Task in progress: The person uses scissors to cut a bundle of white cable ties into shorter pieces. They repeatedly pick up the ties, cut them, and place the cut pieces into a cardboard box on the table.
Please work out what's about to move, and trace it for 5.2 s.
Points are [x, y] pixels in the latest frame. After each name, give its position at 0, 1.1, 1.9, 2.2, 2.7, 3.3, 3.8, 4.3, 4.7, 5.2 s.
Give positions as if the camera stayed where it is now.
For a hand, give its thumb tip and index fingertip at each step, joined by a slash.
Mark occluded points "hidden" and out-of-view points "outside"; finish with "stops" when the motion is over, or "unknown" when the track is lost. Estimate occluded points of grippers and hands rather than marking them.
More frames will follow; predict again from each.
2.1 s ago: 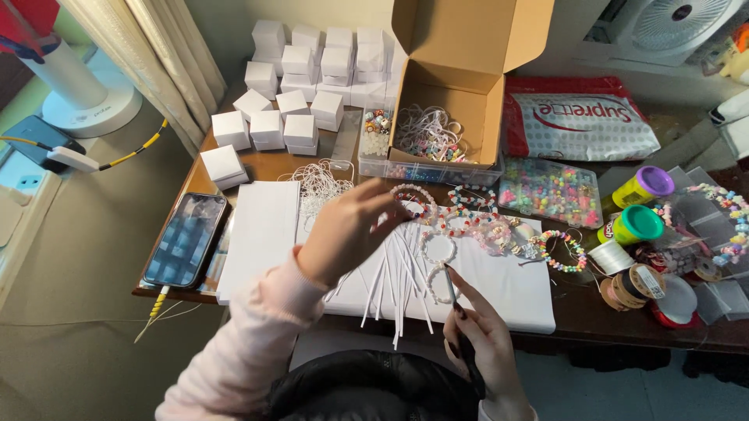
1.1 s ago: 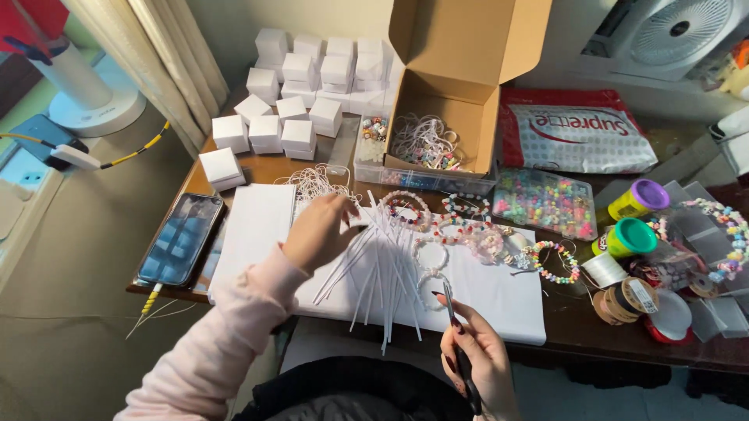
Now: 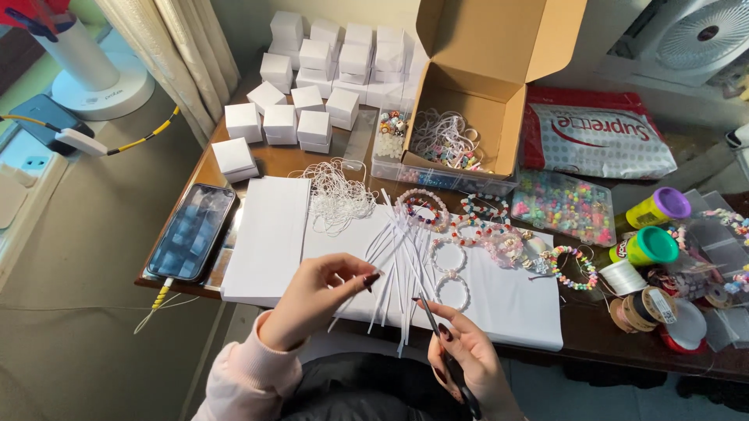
black-handled scissors: [448, 357] [439, 353] [520, 352] [461, 362] [441, 375] [440, 362] [438, 368] [453, 355] [554, 337] [512, 341]
white cable tie: [360, 289] [403, 331] [384, 297] [398, 303] [403, 321] [402, 316] [405, 321] [419, 319] [368, 283] [462, 130]
left hand: [375, 277]/[377, 276] [404, 321]/[396, 322] [371, 292]/[379, 291] [387, 302]/[393, 298] [393, 316]/[409, 316] [392, 320]/[395, 306] [404, 329]/[401, 326] [396, 334]/[391, 334] [369, 287]/[364, 286] [452, 137]/[448, 148]
right hand: [443, 331]/[421, 302] [418, 341]/[409, 313] [524, 330]/[533, 298] [453, 342]/[428, 306] [430, 354]/[400, 340] [436, 343]/[413, 311] [435, 352]/[414, 316] [447, 340]/[443, 303] [557, 321]/[572, 296] [506, 327]/[515, 298]

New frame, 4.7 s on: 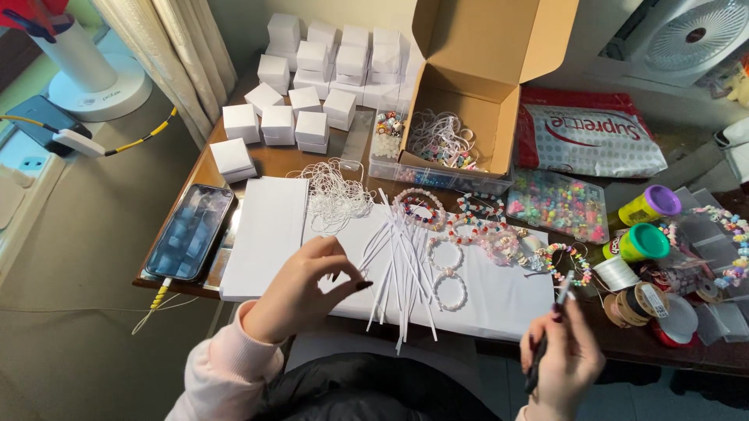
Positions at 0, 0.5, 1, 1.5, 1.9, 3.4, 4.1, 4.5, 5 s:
black-handled scissors: [548, 333] [507, 338] [494, 341] [468, 347] [525, 344] [454, 330] [439, 350] [432, 351] [435, 340]
white cable tie: [365, 281] [456, 131] hidden hidden hidden hidden hidden hidden hidden
white cable tie: hidden hidden hidden hidden hidden [363, 249] [373, 284] [407, 305] [399, 323]
left hand: [366, 285]/[361, 284] [446, 139]/[443, 149] [494, 294]/[474, 289] [459, 293]/[455, 301] [431, 243]/[424, 247] [354, 255]/[350, 253] [379, 284]/[375, 286] [393, 312]/[387, 313] [398, 312]/[387, 313]
right hand: [550, 317]/[564, 293] [501, 324]/[509, 295] [494, 316]/[487, 289] [466, 325]/[463, 292] [535, 320]/[549, 296] [450, 324]/[450, 294] [434, 324]/[412, 289] [421, 330]/[407, 298] [417, 328]/[412, 301]

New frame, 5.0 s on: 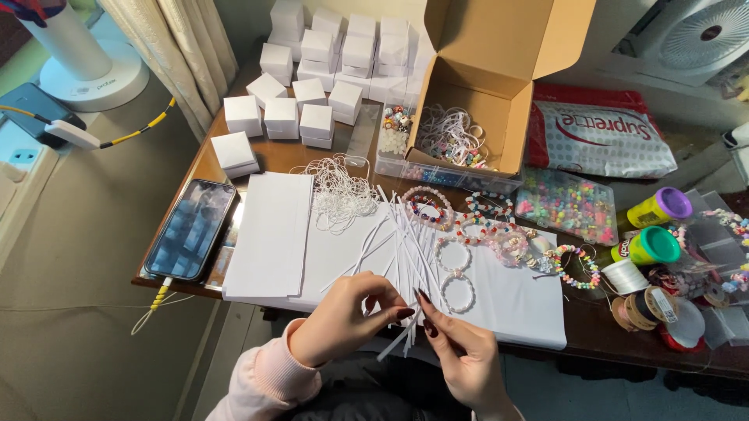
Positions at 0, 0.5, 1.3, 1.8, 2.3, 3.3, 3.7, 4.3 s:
black-handled scissors: [447, 341] [534, 339] [447, 374] [447, 362] [465, 339] [508, 349] [478, 342] [462, 346]
white cable tie: [410, 324] [385, 291] [401, 328] [415, 318] [429, 317] [515, 303] [468, 298] [451, 307]
left hand: [409, 313]/[397, 314] [381, 291]/[377, 292] [409, 323]/[411, 318] [418, 323]/[415, 318] [409, 327]/[404, 321] [470, 208]/[480, 215] [475, 295]/[469, 309] [450, 315]/[450, 311]
right hand: [428, 329]/[423, 301] [540, 314]/[557, 283] [429, 353]/[405, 336] [441, 339]/[422, 308] [460, 330]/[459, 298] [508, 322]/[496, 286] [480, 327]/[477, 289] [460, 334]/[455, 300]

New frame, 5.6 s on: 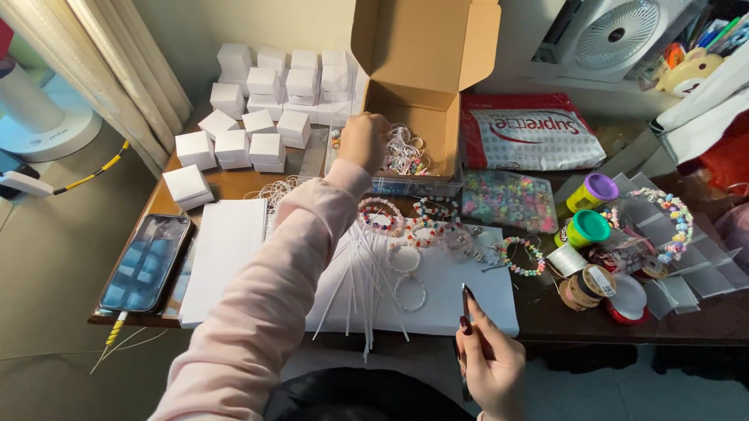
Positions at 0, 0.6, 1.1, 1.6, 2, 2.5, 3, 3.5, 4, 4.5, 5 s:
black-handled scissors: [466, 339] [437, 335] [424, 335] [412, 335] [403, 340] [394, 358] [393, 358] [406, 335] [435, 344] [401, 348] [397, 357]
white cable tie: hidden hidden [323, 263] [320, 261] [303, 257] [331, 313] [357, 315] [368, 310] [347, 302] [382, 307] [371, 324]
left hand: [378, 135]/[390, 129] [331, 261]/[306, 250] [310, 269]/[298, 270] [308, 270]/[303, 271] [295, 264]/[291, 265] [337, 315]/[336, 319] [348, 326]/[347, 315] [357, 323]/[343, 326] [350, 293]/[349, 298] [379, 310]/[377, 319] [369, 327]/[376, 330]
right hand: [469, 327]/[469, 297] [436, 325]/[434, 296] [423, 327]/[420, 298] [412, 329]/[407, 300] [400, 332]/[394, 302] [382, 339]/[368, 298] [381, 336]/[369, 306] [397, 330]/[395, 303] [431, 321]/[426, 289] [398, 330]/[392, 301] [388, 344]/[375, 318]

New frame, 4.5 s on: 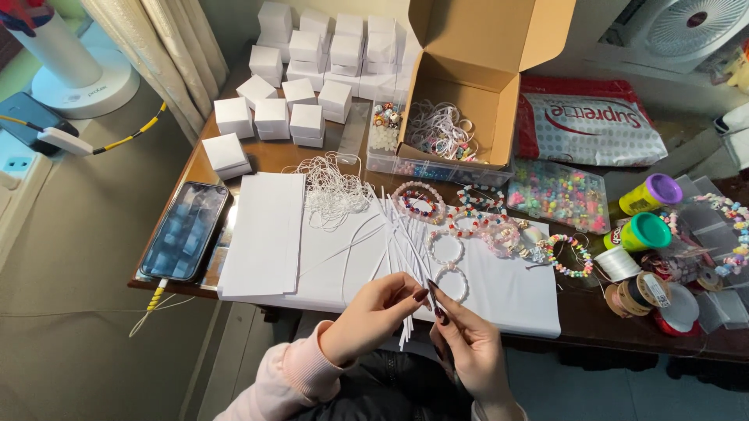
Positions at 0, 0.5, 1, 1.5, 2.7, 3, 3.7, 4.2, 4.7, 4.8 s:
black-handled scissors: [441, 336] [438, 344] [467, 325] [480, 330] [462, 373] [459, 382] [446, 357] [437, 354] stops
white cable tie: [425, 292] [412, 308] [389, 309] [419, 240] [412, 335] [409, 343] [413, 315] stops
left hand: [424, 295]/[420, 304] [411, 312]/[417, 315] [401, 314]/[398, 317] [420, 242]/[421, 240] [424, 341]/[469, 302] [395, 345]/[462, 320] [412, 317]/[408, 317] [408, 313]/[407, 312] [409, 308]/[403, 317] [411, 310]/[405, 317]
right hand: [440, 317]/[433, 286] [429, 331]/[415, 303] [463, 316]/[457, 284] [480, 320]/[476, 288] [449, 357]/[417, 331] [446, 362]/[415, 346] [447, 339]/[421, 304] [434, 334]/[413, 300] [429, 338]/[412, 305] [429, 340]/[413, 306]

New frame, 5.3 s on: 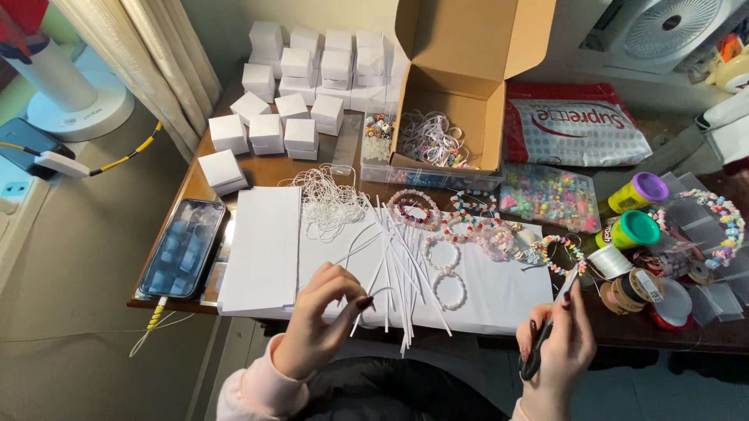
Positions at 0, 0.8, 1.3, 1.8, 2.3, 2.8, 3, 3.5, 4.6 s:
black-handled scissors: [548, 324] [511, 338] [501, 336] [502, 338] [485, 338] [448, 363] [447, 364] [467, 335] [467, 360]
white cable tie: [374, 295] [409, 115] [410, 118] hidden hidden hidden hidden hidden hidden
white cable tie: hidden hidden hidden hidden [359, 234] [400, 308] [412, 315] [422, 307] [407, 336]
left hand: [368, 298]/[363, 306] [398, 126]/[394, 130] [395, 129]/[391, 139] [393, 180]/[380, 178] [352, 247]/[343, 247] [403, 320]/[395, 304] [415, 327]/[402, 318] [406, 326]/[387, 328] [401, 318]/[399, 318]
right hand: [562, 300]/[572, 273] [510, 318]/[509, 282] [499, 314]/[496, 279] [499, 317]/[497, 280] [482, 316]/[475, 282] [443, 346]/[416, 298] [441, 342]/[419, 311] [462, 325]/[459, 293] [458, 333]/[429, 310]

